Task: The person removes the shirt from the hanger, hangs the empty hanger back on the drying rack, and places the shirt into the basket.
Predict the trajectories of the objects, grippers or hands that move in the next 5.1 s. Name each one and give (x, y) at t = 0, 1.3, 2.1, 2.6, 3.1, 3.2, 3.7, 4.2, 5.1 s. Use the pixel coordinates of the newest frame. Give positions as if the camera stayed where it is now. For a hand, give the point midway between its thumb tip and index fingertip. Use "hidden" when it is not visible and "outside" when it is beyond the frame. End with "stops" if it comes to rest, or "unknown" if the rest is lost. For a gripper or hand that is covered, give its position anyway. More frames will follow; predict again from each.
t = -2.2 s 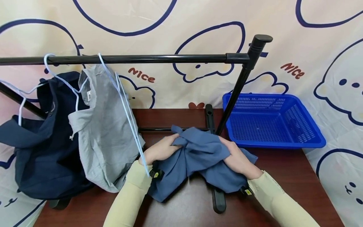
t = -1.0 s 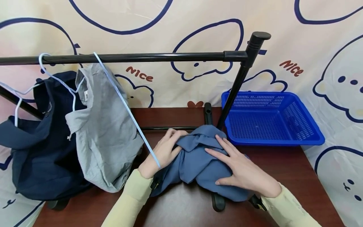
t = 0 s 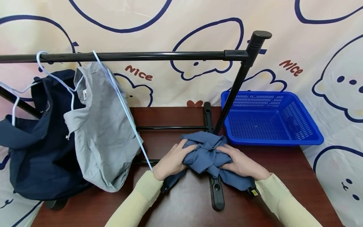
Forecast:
blue shirt: (206, 156) (243, 149) (294, 111) (270, 113) (266, 114) (265, 114) (261, 115) (258, 116) (266, 117)
left hand: (189, 154) (225, 149) (267, 115) (248, 118) (248, 121) (247, 120) (243, 124) (244, 125) (258, 123)
right hand: (212, 157) (255, 146) (312, 112) (283, 110) (277, 113) (275, 114) (268, 120) (264, 121) (275, 96)

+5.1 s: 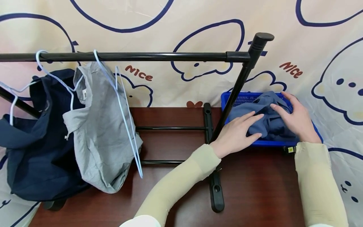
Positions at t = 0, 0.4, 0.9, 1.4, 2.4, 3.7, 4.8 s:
blue shirt: (268, 119) (283, 121) stops
left hand: (259, 125) (259, 125) (238, 127) (217, 131) (174, 126) (121, 117) (79, 104)
right hand: (275, 98) (278, 90) (281, 87) (273, 87) (213, 73) (196, 53) (197, 53)

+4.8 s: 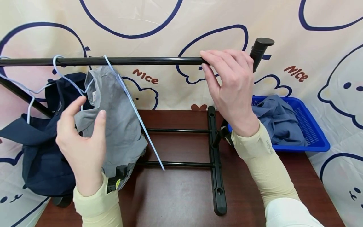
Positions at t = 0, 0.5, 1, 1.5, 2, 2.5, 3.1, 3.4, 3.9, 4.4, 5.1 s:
gray shirt: (115, 129) (114, 129) (117, 127) (117, 123) (111, 117) (98, 117) (111, 134) (120, 139) (131, 144) (144, 145) (153, 142)
light blue wire hanger: (82, 94) (83, 94) (88, 93) (84, 89) (68, 86) (44, 92) (64, 108) (81, 112) (107, 120) (132, 127) (140, 129)
left hand: (90, 104) (80, 111) (84, 110) (80, 108) (66, 108) (43, 116) (64, 130) (77, 131) (101, 132) (123, 137) (137, 145)

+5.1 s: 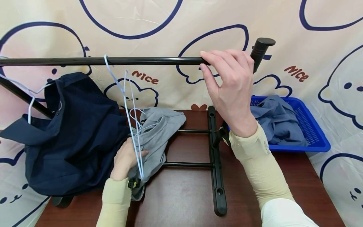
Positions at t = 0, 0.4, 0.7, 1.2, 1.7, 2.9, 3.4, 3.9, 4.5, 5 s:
gray shirt: (153, 142) (156, 141) (156, 143) (159, 143) (166, 150) (184, 163) (199, 168) (205, 172) stops
light blue wire hanger: (140, 129) (146, 127) (148, 127) (149, 128) (152, 134) (178, 139) (196, 144) (203, 148) (204, 151) (205, 151)
left hand: (137, 145) (136, 144) (135, 145) (132, 146) (135, 147) (162, 150) (179, 155) (184, 158) (187, 161) (184, 164)
right hand: (197, 58) (197, 59) (197, 72) (193, 111) (189, 136) (214, 158) (231, 163) (234, 168) (235, 172) (232, 165)

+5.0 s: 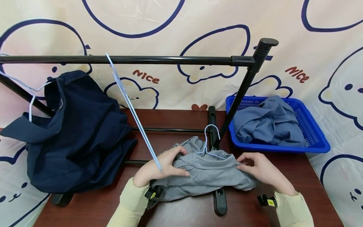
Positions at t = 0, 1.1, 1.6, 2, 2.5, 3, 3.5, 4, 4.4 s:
light blue wire hanger: (205, 151) (204, 142) (205, 141) (205, 141) (206, 142) (208, 142) (211, 144) (215, 145) (218, 146)
left hand: (185, 164) (178, 153) (178, 150) (178, 151) (179, 152) (180, 152) (183, 153) (186, 154) (189, 155)
right hand: (232, 165) (238, 154) (238, 152) (238, 154) (238, 155) (235, 154) (230, 155) (224, 153) (221, 152)

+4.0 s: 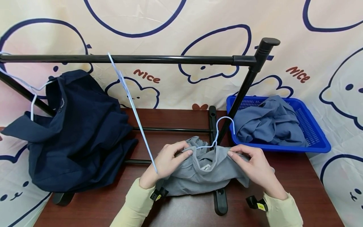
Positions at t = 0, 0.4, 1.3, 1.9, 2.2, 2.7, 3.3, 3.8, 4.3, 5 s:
light blue wire hanger: (216, 144) (219, 145) (221, 149) (233, 144) (240, 141) (239, 142) (240, 141) (242, 138) (242, 136) (241, 134)
left hand: (187, 153) (190, 154) (194, 156) (185, 153) (181, 150) (181, 152) (178, 154) (171, 153) (170, 157) (170, 156)
right hand: (225, 153) (222, 152) (221, 156) (235, 152) (240, 150) (240, 150) (241, 150) (243, 148) stops

